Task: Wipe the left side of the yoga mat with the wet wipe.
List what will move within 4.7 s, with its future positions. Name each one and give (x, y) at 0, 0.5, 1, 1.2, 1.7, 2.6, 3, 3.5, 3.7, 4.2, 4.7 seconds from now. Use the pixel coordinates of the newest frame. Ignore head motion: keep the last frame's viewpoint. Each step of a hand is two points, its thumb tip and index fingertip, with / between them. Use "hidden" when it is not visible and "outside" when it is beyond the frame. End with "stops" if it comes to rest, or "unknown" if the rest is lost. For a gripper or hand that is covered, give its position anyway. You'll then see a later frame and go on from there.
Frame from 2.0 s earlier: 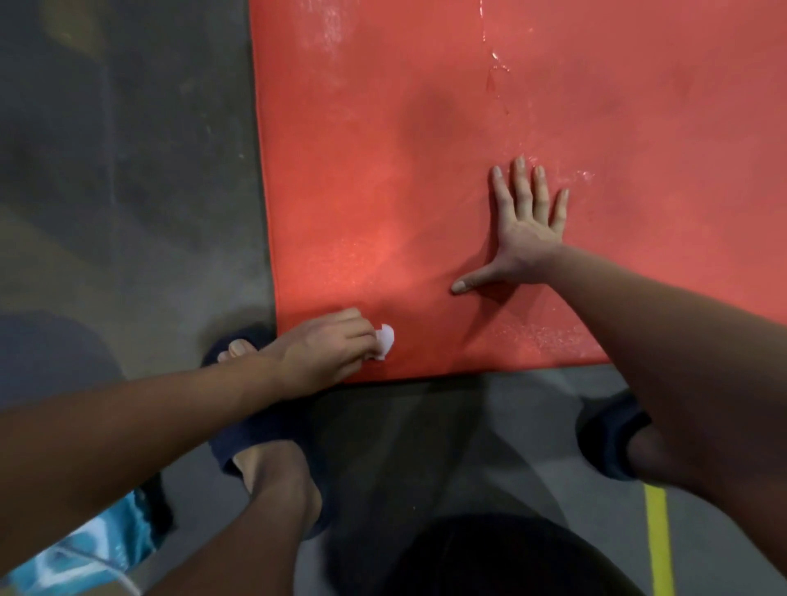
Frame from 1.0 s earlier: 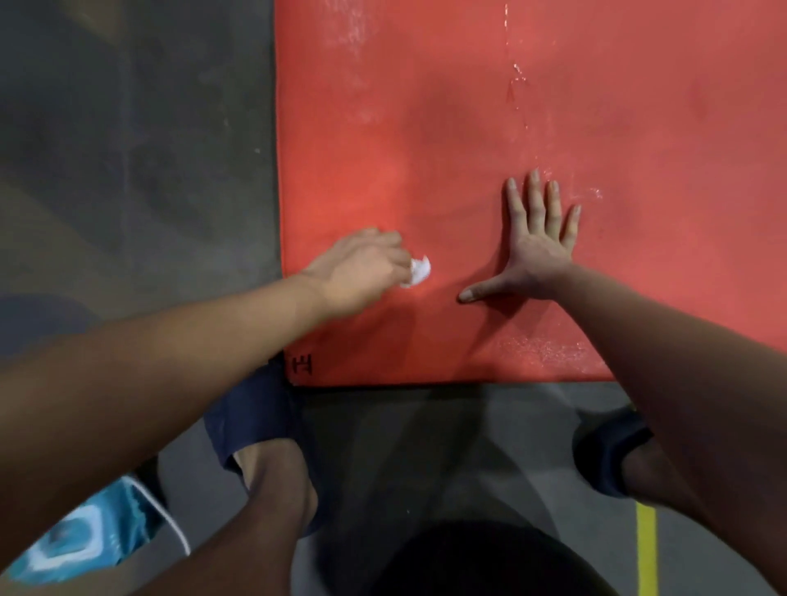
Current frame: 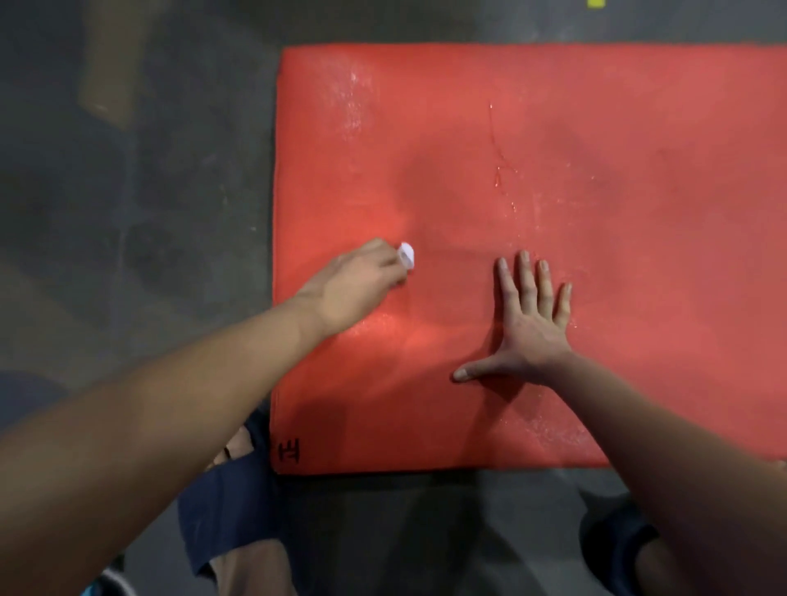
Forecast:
crumpled white wet wipe: (406, 256) (386, 218) (397, 170) (382, 121) (383, 66) (399, 51) (416, 117) (409, 163) (403, 127) (387, 179) (388, 215)
left hand: (391, 280)/(398, 278) (386, 238)/(389, 243) (387, 187)/(395, 191) (367, 132)/(379, 135) (377, 66)/(382, 86) (391, 62)/(395, 77) (410, 137)/(421, 135) (395, 191)/(409, 189) (403, 124)/(404, 142) (379, 193)/(392, 187) (379, 225)/(393, 217)
right hand: (453, 375)/(506, 257) (471, 200)/(484, 170) (472, 199)/(486, 160) (473, 198)/(486, 157) (472, 199)/(486, 158) (470, 199)/(484, 158) (471, 199)/(485, 158) (470, 197)/(484, 157) (466, 199)/(482, 150) (463, 227)/(493, 175) (435, 339)/(484, 219)

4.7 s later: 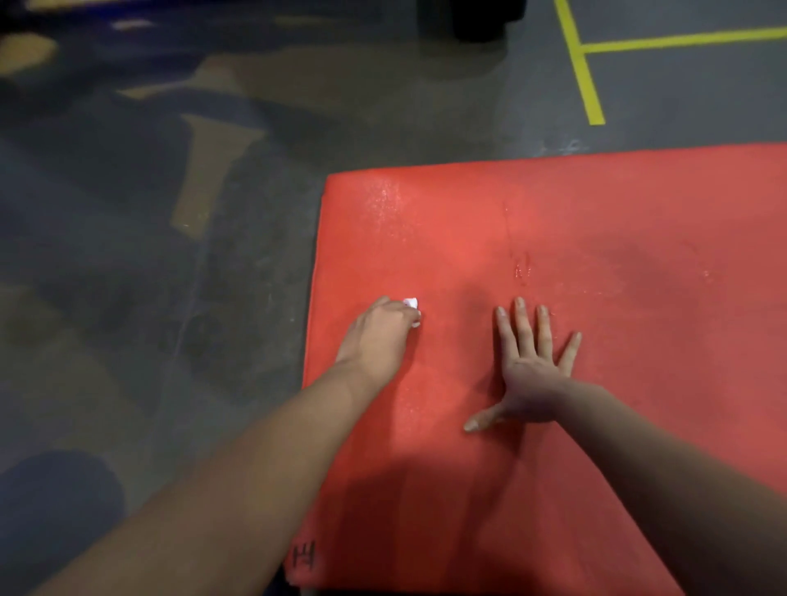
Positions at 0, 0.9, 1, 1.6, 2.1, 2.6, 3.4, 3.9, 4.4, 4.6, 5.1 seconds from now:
crumpled white wet wipe: (412, 307) (438, 387) (439, 387) (451, 489) (465, 539) (468, 433) (457, 378) (454, 285) (452, 254) (456, 272) (447, 207)
left hand: (403, 316)/(417, 309) (434, 399)/(434, 402) (432, 394)/(434, 399) (435, 505)/(449, 485) (451, 553)/(459, 538) (465, 437)/(461, 436) (449, 386)/(456, 386) (450, 290)/(452, 293) (450, 263)/(454, 270) (446, 287)/(459, 288) (446, 211)/(449, 219)
right hand: (459, 433)/(505, 309) (460, 432)/(501, 311) (460, 433)/(500, 311) (460, 435)/(499, 312) (460, 436)/(500, 312) (465, 430)/(502, 310) (513, 328)/(530, 286) (519, 325)/(532, 279) (520, 319)/(532, 283) (521, 264)/(544, 242) (521, 265)/(544, 228)

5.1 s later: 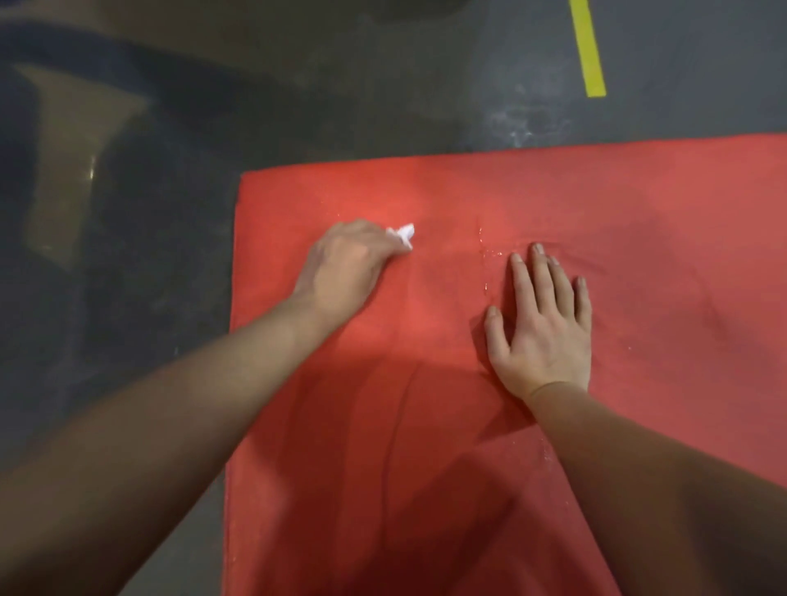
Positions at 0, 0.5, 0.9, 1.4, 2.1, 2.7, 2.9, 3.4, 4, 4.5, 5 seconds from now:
crumpled white wet wipe: (402, 235) (403, 154) (418, 186) (443, 254) (415, 292) (430, 424) (415, 382) (421, 491) outside outside (484, 563)
left hand: (400, 245)/(406, 247) (408, 155)/(408, 166) (410, 204)/(424, 201) (433, 268)/(446, 271) (409, 304)/(417, 302) (419, 464)/(426, 459) (403, 396)/(413, 394) (410, 507)/(424, 504) outside outside outside/(475, 571)
right hand: (497, 308)/(527, 257) (497, 307)/(526, 252) (497, 307)/(528, 250) (495, 306)/(524, 250) (494, 306)/(524, 253) (462, 500)/(524, 379) (478, 568)/(524, 383) (476, 584)/(518, 384) (477, 576)/(517, 386) (473, 554)/(517, 386) (478, 454)/(521, 378)

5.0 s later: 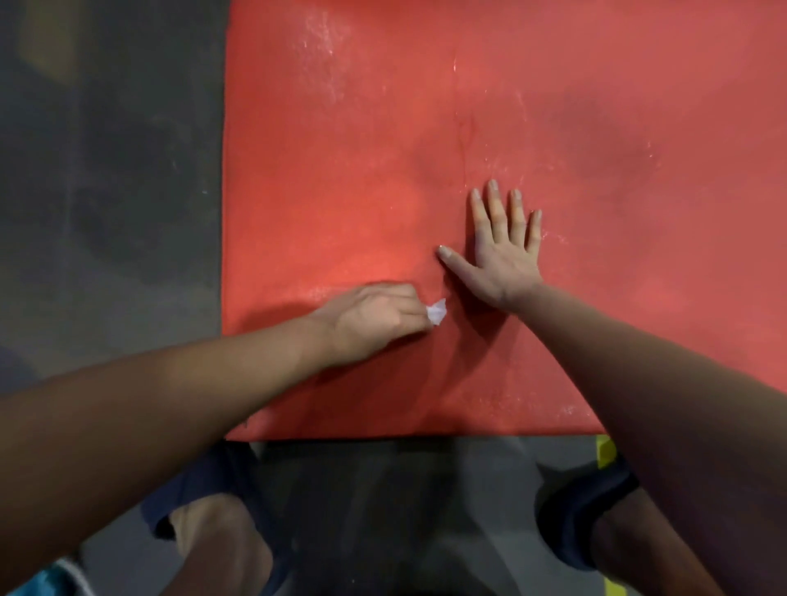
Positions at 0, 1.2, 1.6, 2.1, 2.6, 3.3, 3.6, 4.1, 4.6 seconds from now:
crumpled white wet wipe: (435, 312) (417, 94) (419, 81) (411, 15) outside (440, 48) (448, 86) (431, 118) (435, 159)
left hand: (419, 327)/(429, 326) (397, 87)/(406, 98) (395, 72)/(400, 83) (383, 15)/(396, 16) outside (426, 69)/(432, 79) (428, 104)/(448, 91) (406, 138)/(430, 134) (410, 174)/(426, 177)
right hand: (439, 249)/(480, 191) (482, 162)/(501, 130) (484, 162)/(513, 113) (483, 164)/(513, 115) (484, 164)/(514, 115) (480, 165)/(511, 113) (475, 166)/(508, 117) (486, 219)/(497, 175) (454, 248)/(498, 159)

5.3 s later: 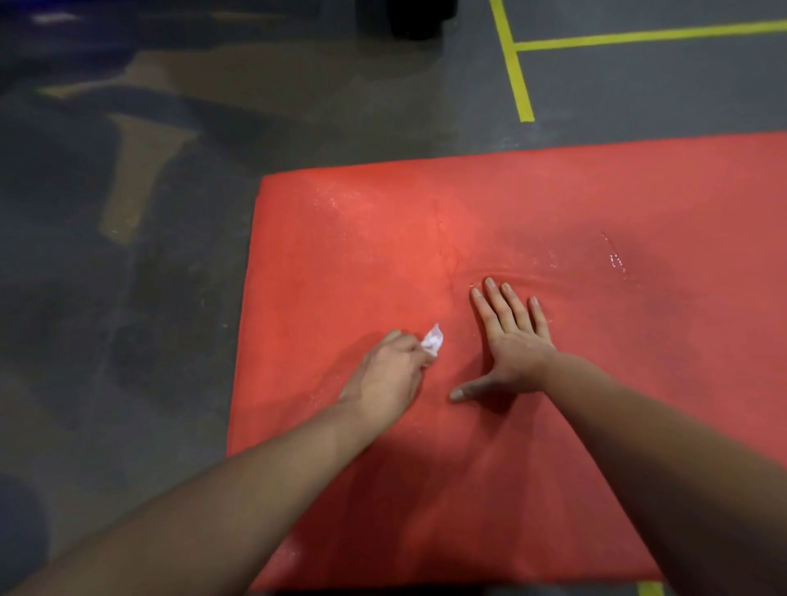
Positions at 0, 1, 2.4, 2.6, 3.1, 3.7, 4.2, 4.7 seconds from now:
crumpled white wet wipe: (432, 340) (435, 424) (435, 333) (448, 343) (440, 266) (422, 175) (423, 153) (440, 176)
left hand: (415, 364)/(426, 367) (421, 434)/(424, 437) (431, 332)/(432, 333) (442, 365)/(450, 362) (433, 280)/(439, 276) (420, 172)/(419, 189) (416, 157)/(421, 166) (428, 195)/(441, 191)
right hand: (448, 397)/(479, 285) (449, 384)/(475, 286) (487, 332)/(480, 294) (487, 311)/(477, 294) (498, 270)/(509, 240) (498, 267)/(514, 222) stops

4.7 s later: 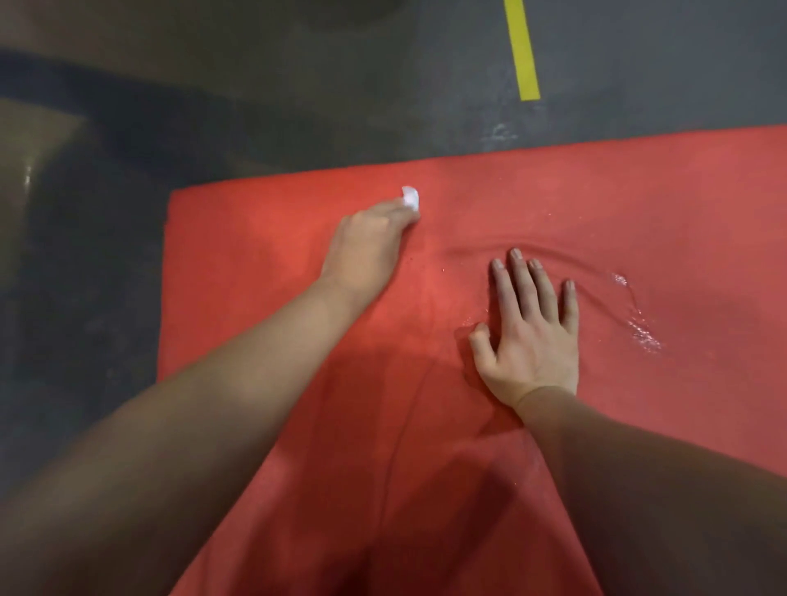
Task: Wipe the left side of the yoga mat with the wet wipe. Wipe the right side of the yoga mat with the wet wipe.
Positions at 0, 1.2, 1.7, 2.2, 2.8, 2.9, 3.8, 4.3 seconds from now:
crumpled white wet wipe: (409, 199) (423, 373) (377, 409) (412, 350) (409, 355) (412, 352) (433, 571) outside
left hand: (393, 226)/(411, 218) (418, 375)/(414, 368) (354, 395)/(364, 357) (325, 376)/(304, 334) (347, 377)/(317, 320) (345, 375)/(314, 319) (333, 414)/(304, 371) (345, 415)/(301, 369)
right hand: (481, 325)/(505, 262) (476, 414)/(492, 359) (414, 423)/(417, 367) (431, 366)/(431, 359) (423, 361)/(419, 367) (427, 362)/(418, 369) (435, 576)/(442, 563) outside/(424, 590)

